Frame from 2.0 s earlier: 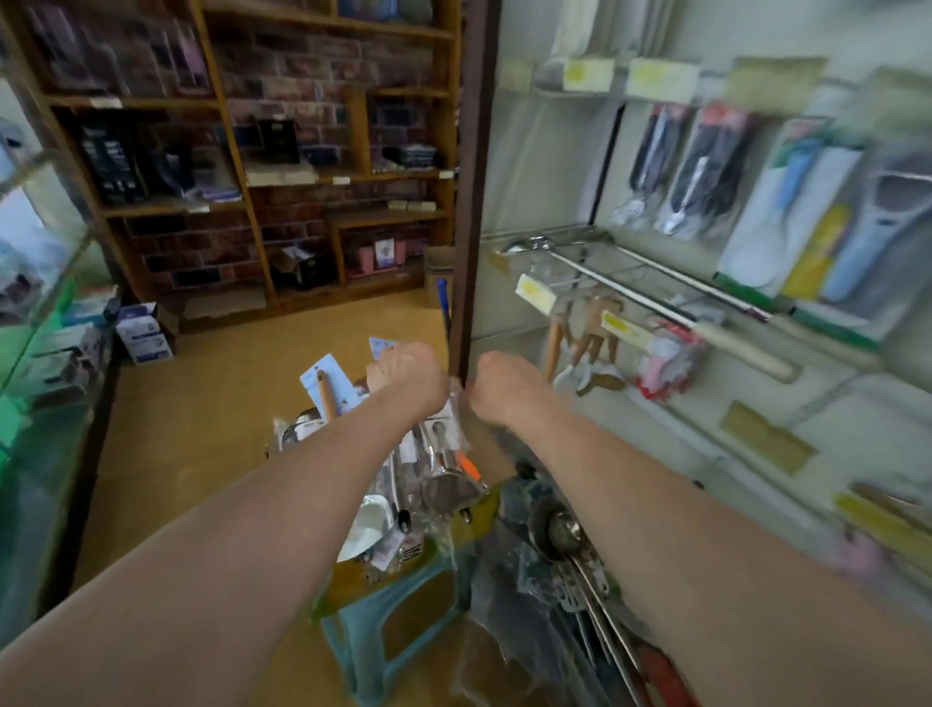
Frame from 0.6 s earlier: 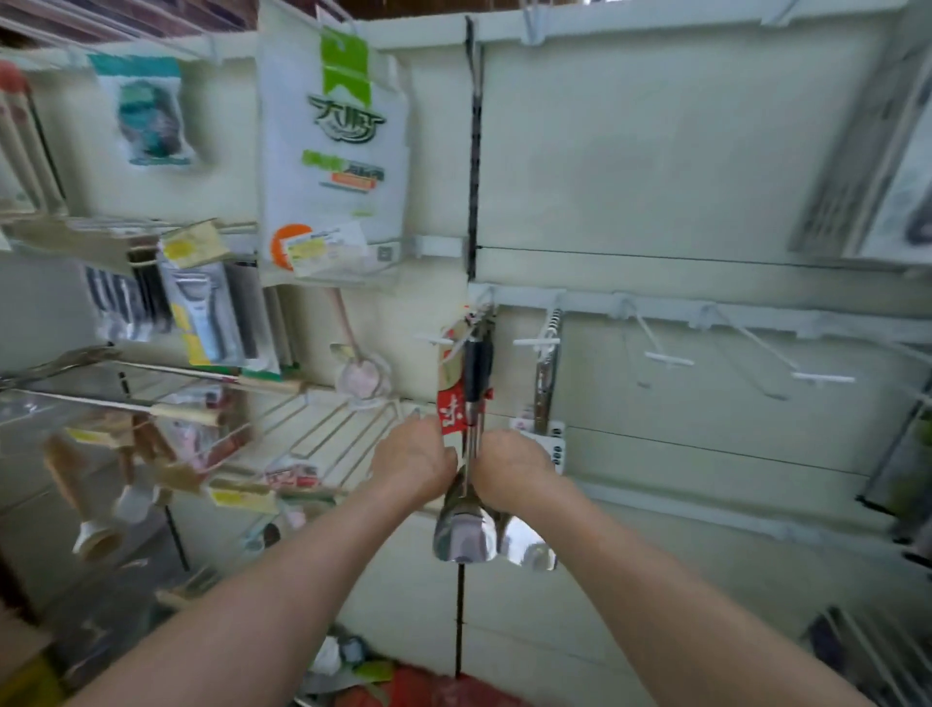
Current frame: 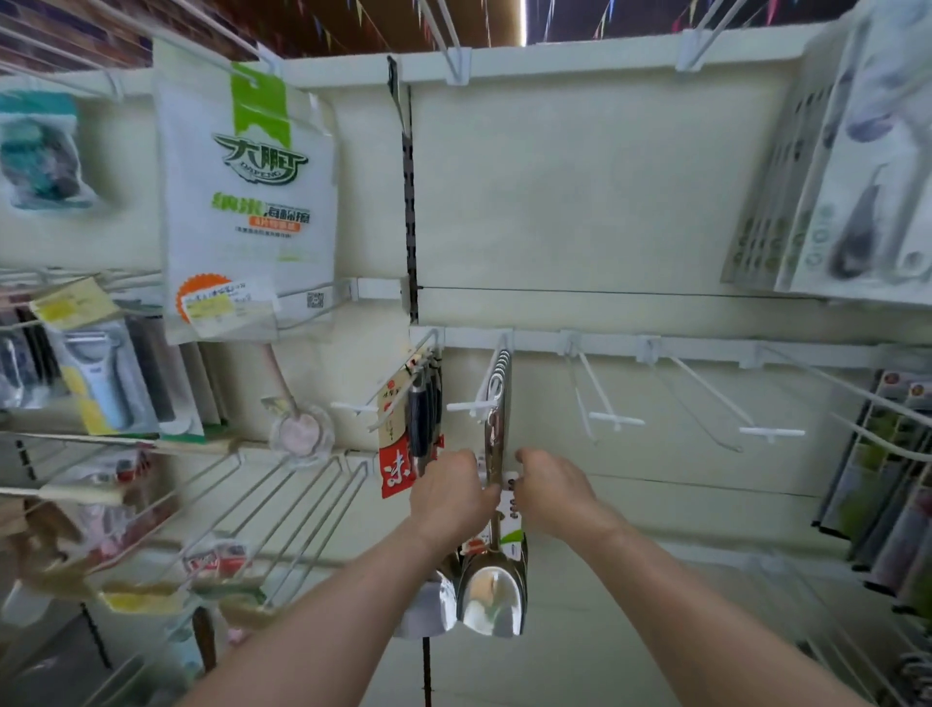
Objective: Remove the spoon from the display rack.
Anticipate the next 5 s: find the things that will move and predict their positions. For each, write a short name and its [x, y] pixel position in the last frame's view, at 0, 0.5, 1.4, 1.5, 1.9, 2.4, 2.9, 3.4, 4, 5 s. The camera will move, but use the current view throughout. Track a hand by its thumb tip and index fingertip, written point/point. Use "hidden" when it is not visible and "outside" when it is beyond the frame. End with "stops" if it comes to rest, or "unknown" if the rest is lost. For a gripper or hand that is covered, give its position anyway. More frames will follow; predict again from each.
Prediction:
steel spatula spoon with label card: [495, 503] [500, 491] [486, 543] [484, 556] [472, 606] [469, 601] [436, 632] [419, 654] [413, 648] outside
steel spatula spoon with label card: hidden hidden hidden hidden hidden hidden [480, 598] [471, 586] [477, 600] outside
left hand: [501, 476]/[478, 468] [523, 468]/[504, 452] [512, 503]/[502, 480] [512, 517]/[501, 494] [502, 545]/[492, 514] [497, 507]/[479, 481] [473, 540]/[470, 512] [446, 559]/[440, 545] [439, 554]/[436, 542] outside
right hand: [522, 482]/[516, 461] [516, 413]/[515, 389] [508, 437]/[486, 412] [507, 447]/[483, 418] [507, 466]/[478, 436] [496, 506]/[486, 508] [483, 548]/[474, 551] [454, 574]/[465, 546] [471, 573]/[466, 572] outside

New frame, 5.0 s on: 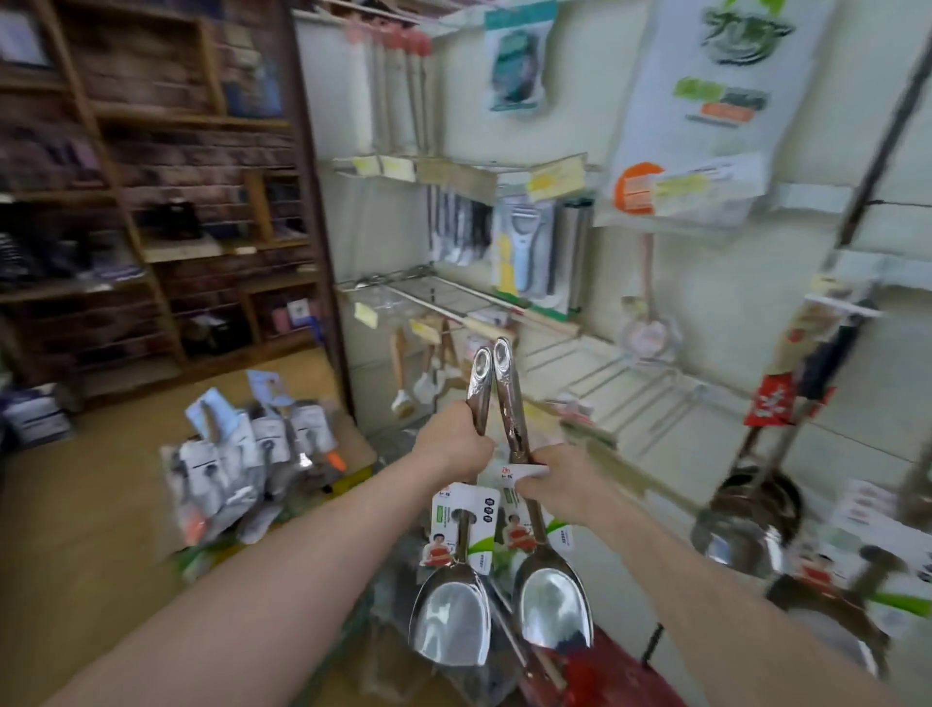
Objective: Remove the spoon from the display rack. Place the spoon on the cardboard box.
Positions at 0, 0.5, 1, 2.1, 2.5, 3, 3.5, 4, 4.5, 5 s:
steel spatula spoon with label card: [465, 507] [221, 441] [97, 416] [195, 430] [188, 449] [182, 458] [178, 459] [170, 450] [153, 423] [153, 423]
steel spatula spoon with label card: [526, 496] [331, 444] [236, 428] [269, 437] [269, 434] [275, 441] [273, 438] [270, 432] [265, 424] [265, 424]
left hand: [486, 439]/[486, 434] [284, 405]/[277, 409] [156, 397]/[157, 394] [199, 419]/[193, 429] [189, 431]/[187, 447] [191, 453]/[180, 446] [181, 450]/[176, 463] [172, 452]/[166, 458] [207, 414]/[198, 409] [277, 363]/[272, 357]
right hand: [524, 485]/[522, 487] [327, 432]/[333, 437] [220, 410]/[231, 412] [249, 414]/[265, 407] [254, 411]/[261, 407] [268, 418]/[273, 404] [259, 421]/[271, 398] [258, 420]/[264, 414] [250, 407]/[257, 404] [294, 366]/[307, 367]

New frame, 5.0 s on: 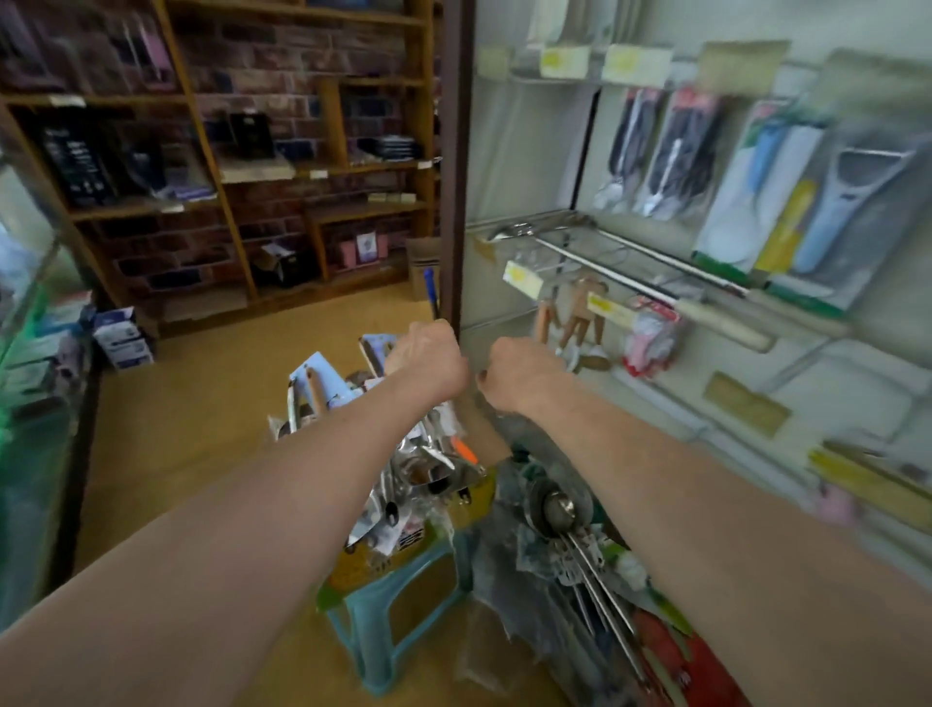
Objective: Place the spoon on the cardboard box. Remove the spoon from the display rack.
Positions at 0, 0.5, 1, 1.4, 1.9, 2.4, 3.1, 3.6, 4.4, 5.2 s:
left hand: [455, 356]/[442, 342] [697, 351]/[663, 338] outside outside outside outside outside outside outside outside
right hand: [487, 366]/[495, 364] [763, 391]/[748, 367] outside outside outside outside outside outside outside outside

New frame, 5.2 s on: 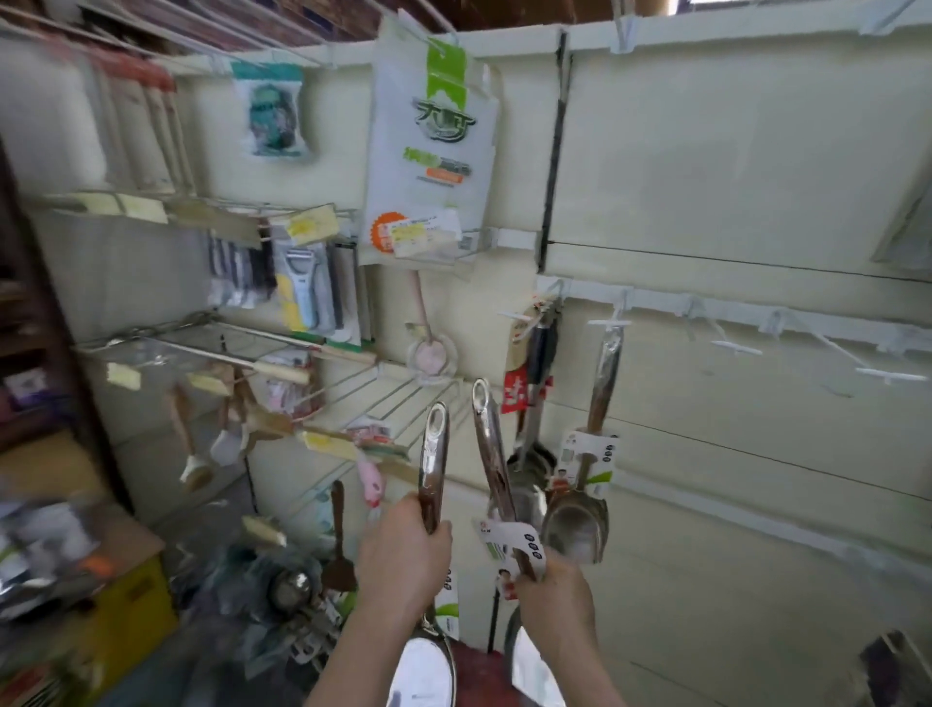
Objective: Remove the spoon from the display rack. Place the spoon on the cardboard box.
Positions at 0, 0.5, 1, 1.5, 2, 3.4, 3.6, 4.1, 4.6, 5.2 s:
steel spatula spoon with label card: [428, 568] [215, 646] outside outside outside outside outside stops
steel spatula spoon with label card: [514, 551] [352, 568] [140, 584] outside outside outside outside stops
left hand: [444, 508]/[439, 519] [233, 562]/[222, 577] outside outside outside outside outside outside outside outside
right hand: [522, 582]/[508, 580] [367, 587]/[359, 579] [142, 584]/[150, 582] outside outside outside outside outside stops

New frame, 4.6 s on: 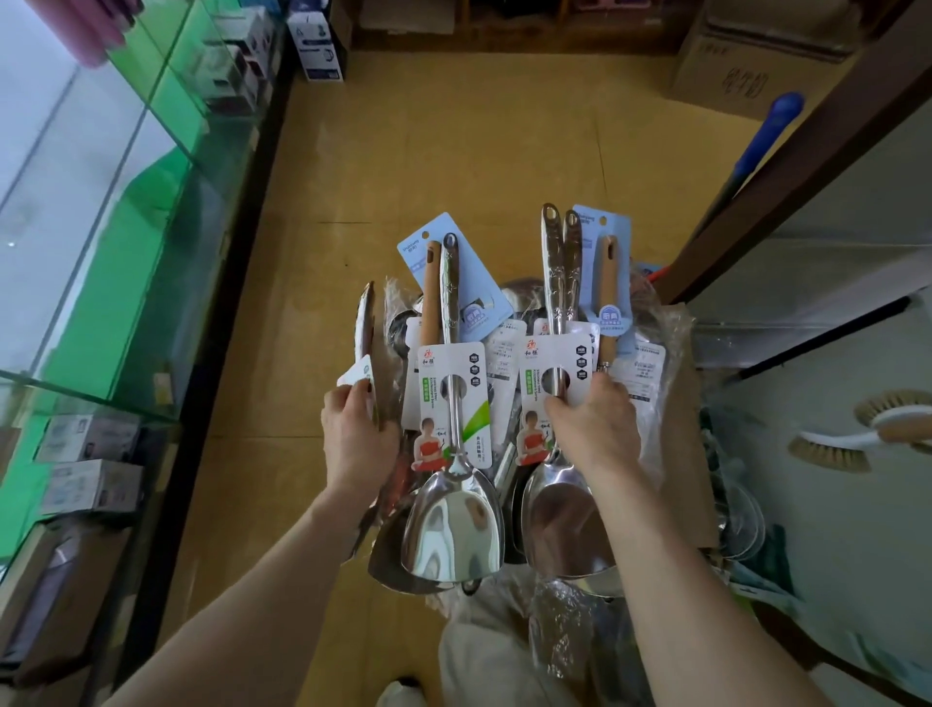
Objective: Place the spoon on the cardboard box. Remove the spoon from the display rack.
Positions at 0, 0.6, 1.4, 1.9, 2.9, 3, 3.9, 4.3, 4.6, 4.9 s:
steel spatula spoon with label card: [361, 415] [382, 415] [379, 414] stops
left hand: [383, 422]/[368, 382] [393, 380]/[376, 362] [391, 362]/[374, 342] [464, 445]/[431, 388] unknown
right hand: [550, 390]/[579, 379] [545, 389]/[578, 380] [549, 402]/[581, 386] [566, 502]/[613, 459] unknown

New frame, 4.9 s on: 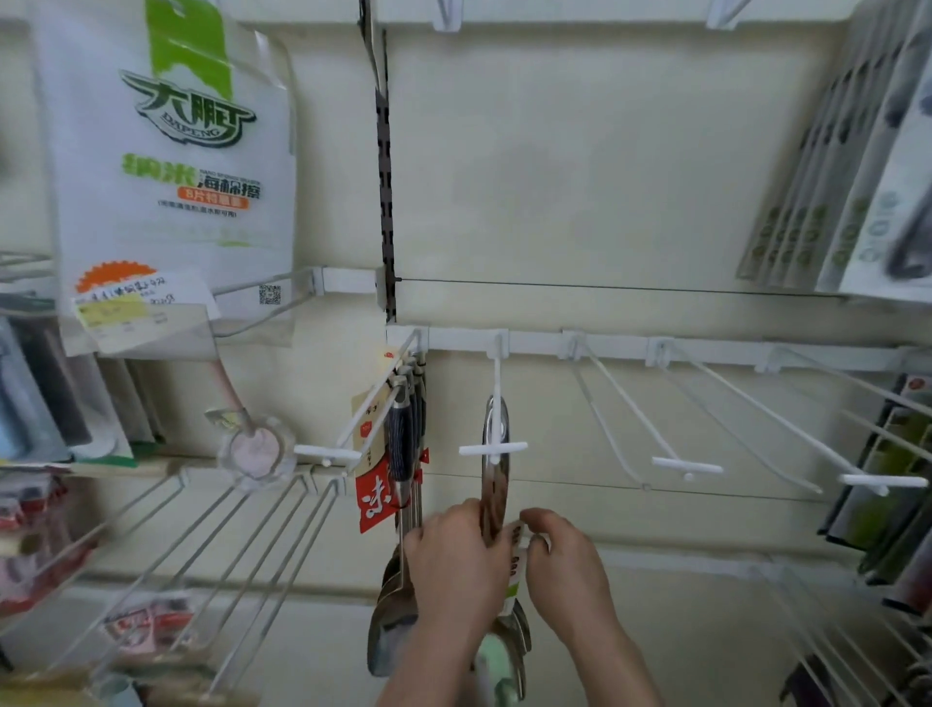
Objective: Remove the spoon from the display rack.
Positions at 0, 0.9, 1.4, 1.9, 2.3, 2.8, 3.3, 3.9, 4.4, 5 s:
steel spatula spoon with label card: [492, 561] [461, 610] [460, 626] [459, 657] [448, 700] outside outside outside hidden hidden
steel spatula spoon with label card: hidden [493, 582] [500, 594] [511, 627] [513, 690] outside outside outside hidden outside
left hand: [515, 512]/[497, 538] [481, 644]/[482, 617] [463, 675]/[478, 650] outside outside outside outside unknown
right hand: [541, 536]/[521, 506] [474, 622]/[463, 596] [484, 622]/[474, 629] [501, 659]/[502, 684] outside outside outside outside unknown

